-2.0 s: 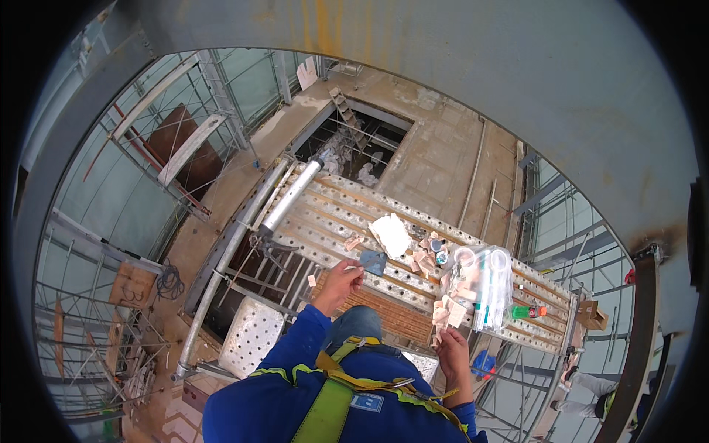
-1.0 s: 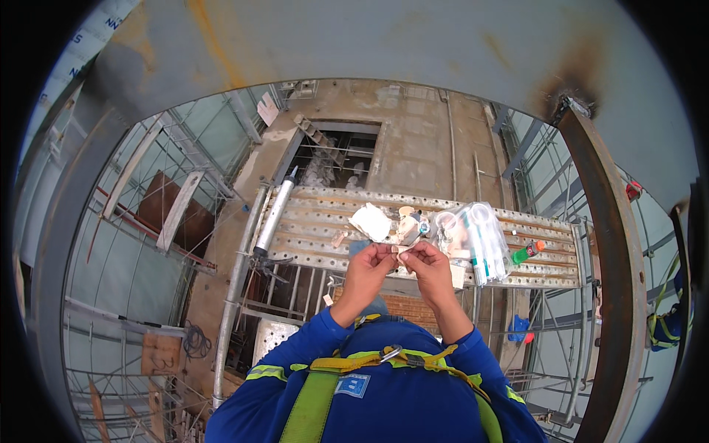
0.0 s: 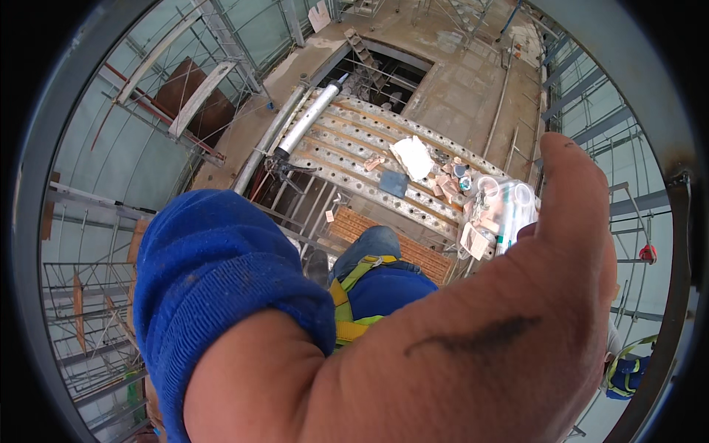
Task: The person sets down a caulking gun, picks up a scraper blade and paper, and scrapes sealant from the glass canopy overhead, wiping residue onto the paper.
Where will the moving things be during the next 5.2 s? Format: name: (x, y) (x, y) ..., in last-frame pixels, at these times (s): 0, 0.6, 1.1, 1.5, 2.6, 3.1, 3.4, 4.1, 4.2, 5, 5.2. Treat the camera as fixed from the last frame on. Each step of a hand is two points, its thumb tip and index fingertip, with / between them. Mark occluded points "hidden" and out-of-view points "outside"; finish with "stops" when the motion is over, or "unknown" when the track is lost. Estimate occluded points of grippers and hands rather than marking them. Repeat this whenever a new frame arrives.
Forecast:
narrow metal scraper blade: (472, 204) (559, 106) hidden hidden hidden hidden hidden hidden hidden hidden hidden
crumpled piece of printed paper: (577, 231) hidden (669, 181) hidden hidden hidden hidden hidden hidden hidden hidden
left hand: (503, 315)/(516, 302) (514, 72)/(540, 63) unknown

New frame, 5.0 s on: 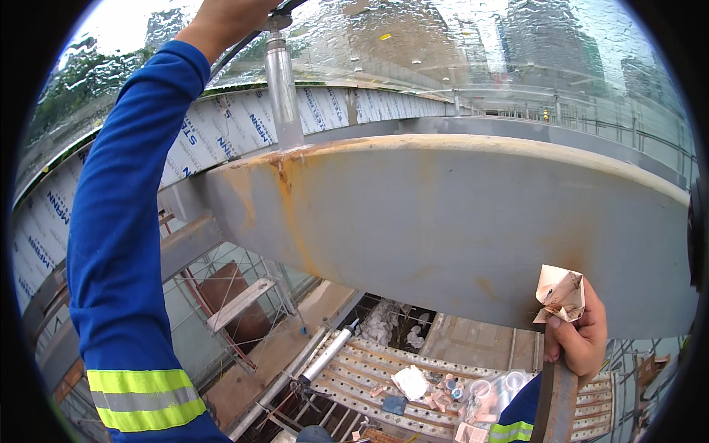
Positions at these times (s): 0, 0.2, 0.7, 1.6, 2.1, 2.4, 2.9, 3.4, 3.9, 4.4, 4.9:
narrow metal scraper blade: hidden hidden hidden (343, 89) (434, 398) (425, 400) (404, 393) (419, 400) (432, 403) (456, 420) (394, 403)
crumpled piece of printed paper: (559, 295) (563, 294) (566, 294) (643, 352) (458, 434) (445, 420) (428, 400) (426, 405) (439, 397) (467, 407) (422, 410)
left hand: (286, 11)/outside (284, 15)/(278, 6) (266, 15)/(268, 14) (325, 123)/(325, 102) (422, 409)/(427, 403) (413, 412)/(417, 406) (394, 408)/(395, 402) (409, 410)/(412, 405) (425, 412)/(428, 407) (448, 432)/(449, 428) (386, 413)/(387, 413)
right hand: (555, 321)/(552, 292) (558, 319)/(555, 287) (559, 320)/(559, 283) (632, 356)/(635, 348) outside (443, 429)/(450, 431) (425, 412)/(428, 403) (431, 418)/(427, 405) (432, 402)/(435, 401) (481, 414)/(486, 415) (430, 413)/(418, 412)

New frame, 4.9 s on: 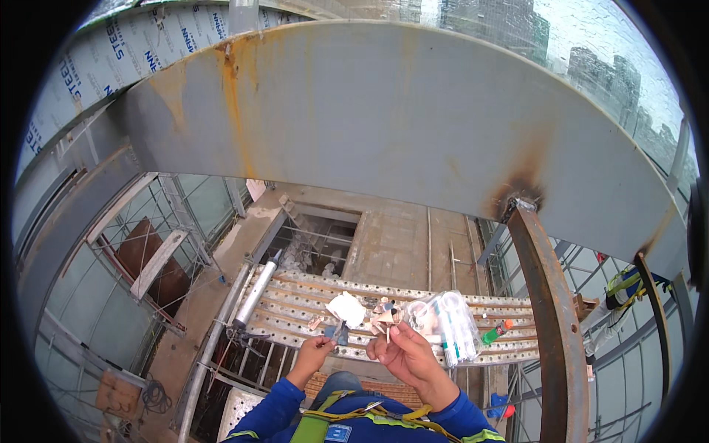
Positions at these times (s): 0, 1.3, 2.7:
narrow metal scraper blade: (338, 330) (317, 319) hidden
crumpled piece of printed paper: (384, 323) (591, 311) (518, 184)
left hand: (333, 343)/(333, 343) (311, 333)/(310, 331) (299, 383)/(297, 383)
right hand: (394, 326)/(380, 327) (583, 315)/(584, 296) (523, 206)/(514, 197)

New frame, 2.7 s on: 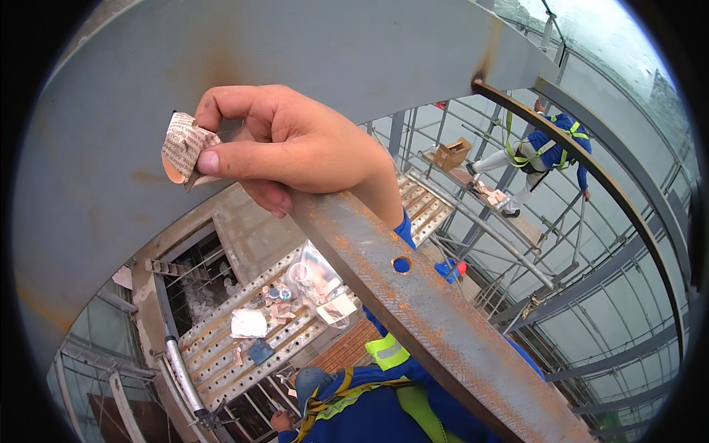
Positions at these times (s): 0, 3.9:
crumpled piece of printed paper: (186, 148) (254, 114)
left hand: (285, 410)/(283, 412) (293, 427)/(293, 428)
right hand: (201, 171)/(203, 161) (263, 127)/(246, 109)

